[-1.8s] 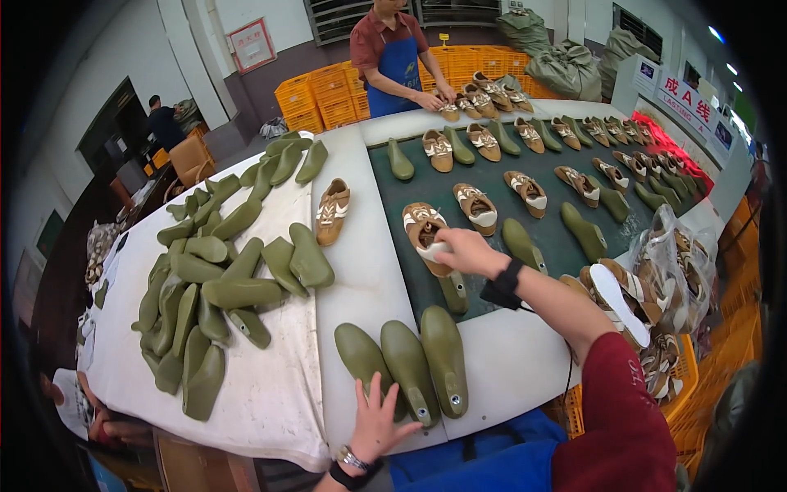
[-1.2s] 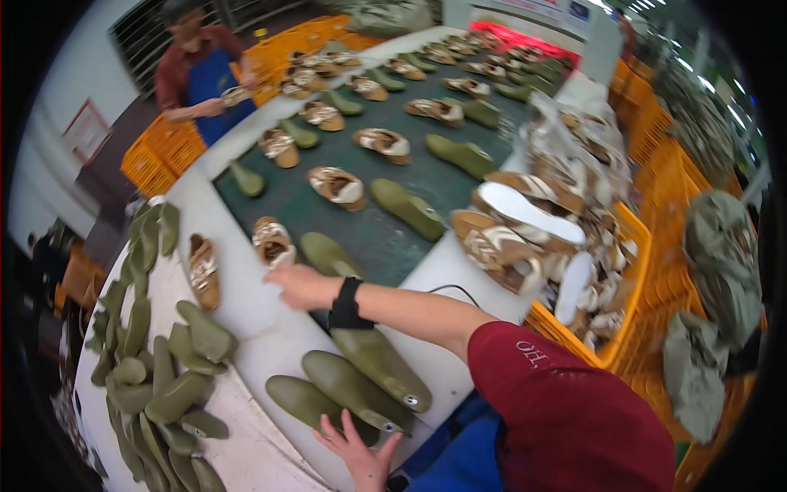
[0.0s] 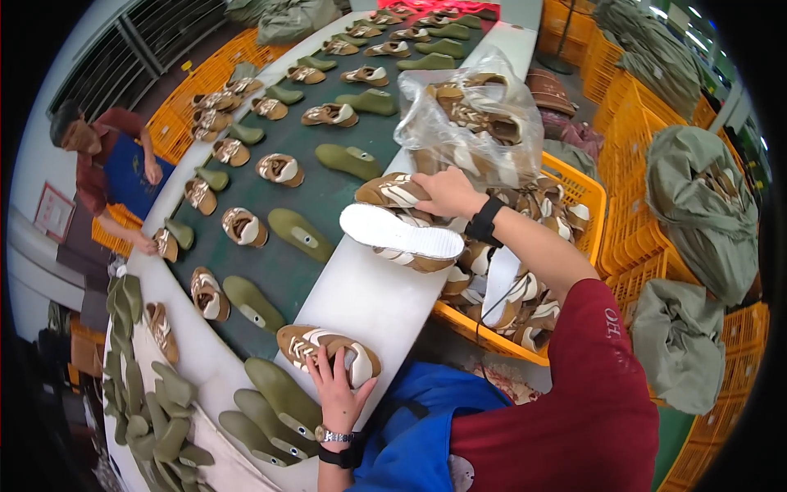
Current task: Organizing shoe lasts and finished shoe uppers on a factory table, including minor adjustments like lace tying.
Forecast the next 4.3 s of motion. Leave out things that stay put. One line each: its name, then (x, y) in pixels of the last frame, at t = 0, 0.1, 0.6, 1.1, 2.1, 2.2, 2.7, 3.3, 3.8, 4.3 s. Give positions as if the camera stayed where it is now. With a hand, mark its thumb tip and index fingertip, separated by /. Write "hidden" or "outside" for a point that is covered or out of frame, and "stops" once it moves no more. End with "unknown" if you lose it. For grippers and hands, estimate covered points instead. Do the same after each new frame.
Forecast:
brown shoe upper with white sole: (401, 236) (387, 256) (320, 357) stops
brown and white shoe upper: (327, 353) (328, 354) (299, 382) (292, 379) stops
bunch of brown shoe uppers: (396, 194) (381, 211) (334, 317) stops
clear plastic bag of shoe uppers: (473, 121) (473, 121) (473, 121) (449, 136) (397, 231) stops
green shoe last: (255, 437) (255, 437) (255, 437) (255, 437) (255, 437) (255, 437) (255, 437) (246, 434) (244, 433) (206, 370)
left hand: (373, 381)/(343, 351) (375, 381)/(341, 352) (357, 407)/(309, 382) (355, 406)/(314, 383) (365, 390)/(328, 370) (367, 389)/(330, 369) (326, 408)/(287, 399) (289, 448)/(262, 443) (268, 450)/(240, 443) (202, 384)/(190, 374)
right hand: (421, 206)/(422, 189) (406, 226)/(404, 214) (337, 282)/(326, 250) (383, 156)/(387, 162) (525, 227)/(519, 232) (498, 233)/(496, 243) (418, 320)/(417, 327) (302, 462)/(288, 454) (324, 455)/(310, 443) (362, 424)/(351, 416)

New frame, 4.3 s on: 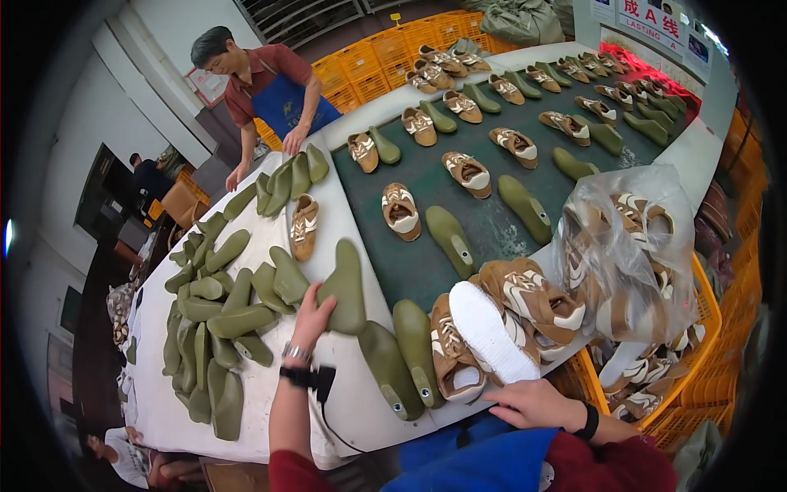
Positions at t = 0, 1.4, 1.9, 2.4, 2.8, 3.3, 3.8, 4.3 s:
brown shoe upper with white sole: (493, 333) (419, 357) (376, 366) (384, 368) (386, 359) (376, 364) (379, 389) (353, 414)
green shoe last: (343, 288) (382, 265) stops
left hand: (332, 299)/(321, 282) (417, 402)/(375, 359) (394, 397)/(358, 370) (380, 397)/(370, 389) (367, 394)/(349, 381) (389, 396)/(386, 379) (384, 415)/(388, 414) (356, 431)/(332, 420)
right hand: (493, 413)/(486, 401) (475, 415)/(459, 367) (408, 392)/(386, 375) (402, 392)/(393, 382) (413, 397)/(407, 403) (410, 382)/(398, 366) (410, 395)/(403, 384) (415, 456)/(402, 436)

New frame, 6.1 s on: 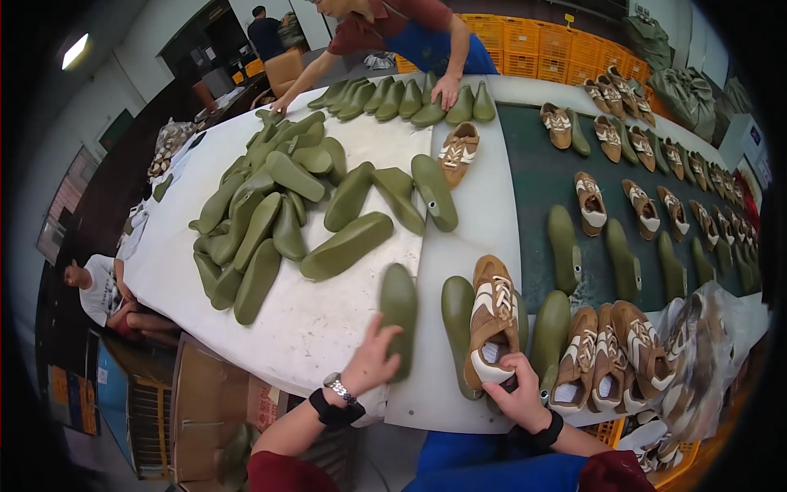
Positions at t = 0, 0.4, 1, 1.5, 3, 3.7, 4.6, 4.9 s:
brown shoe upper with white sole: (493, 320) (486, 325) (481, 320) (480, 332) (480, 323) (483, 322) (465, 326) (477, 322)
green shoe last: (397, 316) (430, 335) stops
green shoe last: (347, 246) (343, 248) (381, 318) (384, 330) stops
green shoe last: (349, 196) (349, 196) (349, 196) (345, 197) (339, 340) stops
green shoe last: (398, 197) (398, 197) (398, 197) (398, 197) (398, 197) (324, 240) (272, 302) (290, 290)
left hand: (392, 348)/(390, 322) (372, 253)/(365, 219) (380, 383)/(383, 360) (345, 229)/(324, 219) (362, 264)/(369, 237) (278, 240)/(264, 228) (291, 287)/(284, 283) (297, 286)/(266, 287)
right hand: (482, 386)/(500, 366) (476, 396)/(495, 377) (475, 386)/(492, 367) (475, 401)/(494, 383) (474, 387)/(491, 369) stops

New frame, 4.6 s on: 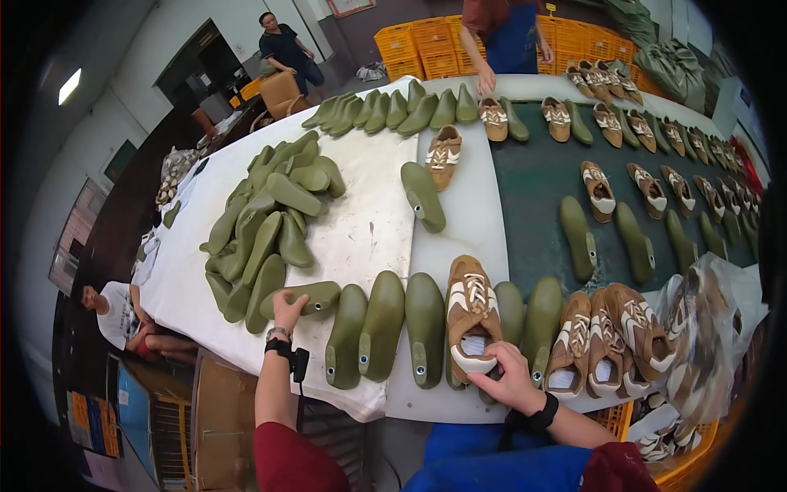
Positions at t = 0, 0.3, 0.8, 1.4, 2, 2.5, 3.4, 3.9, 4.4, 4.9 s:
brown shoe upper with white sole: (472, 315) (485, 311) (491, 312) (495, 315) (500, 319) (590, 261) (552, 198) stops
green shoe last: (578, 237) (578, 237) (578, 237) (578, 237) (578, 237) (578, 237) (610, 237) (579, 223) (589, 222) (589, 222)
green shoe last: (301, 300) (317, 289) (341, 294) hidden hidden (336, 300) stops
green shoe last: (423, 196) (423, 196) (423, 196) (414, 211) (406, 225) (374, 313) (362, 308) (359, 306) (376, 285) (381, 264)
left hand: (319, 287)/(313, 283) (325, 285)/(296, 288) (344, 326)/(350, 300) (556, 213)/(568, 203) (371, 225)/(375, 224) (342, 321)/(334, 304) (332, 329)/(324, 322) (339, 337)/(325, 320) (360, 313)/(346, 295) (456, 392)/(449, 361)
right hand: (480, 370)/(496, 351) (478, 372)/(494, 355) (477, 372)/(493, 353) (464, 367)/(477, 346) (490, 373)/(504, 349) (593, 300)/(599, 280) (608, 246)/(619, 241) (588, 233)/(588, 226) (521, 277)/(502, 255) (450, 485)/(426, 477)

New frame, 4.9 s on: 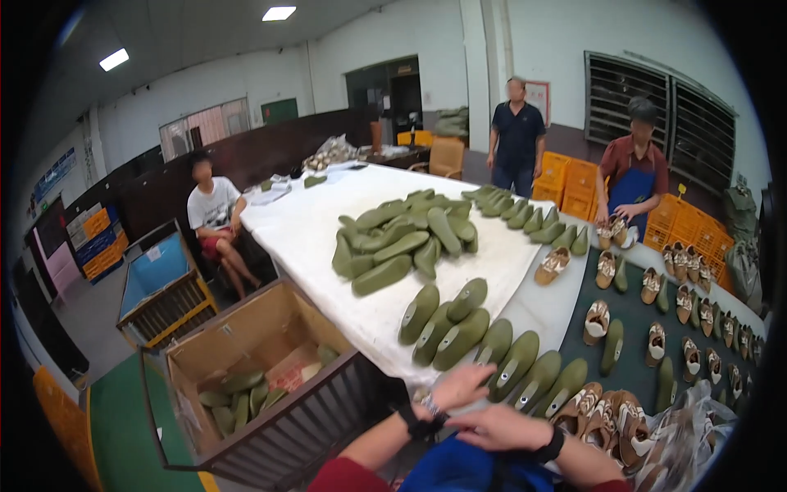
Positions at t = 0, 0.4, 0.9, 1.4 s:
left hand: (485, 392)/(494, 366) (410, 439)/(414, 420) (494, 461)/(510, 443) (522, 462)/(541, 441)
right hand: (462, 440)/(448, 425) (468, 470)/(458, 458) (454, 457)/(450, 449) (501, 471)/(498, 464)

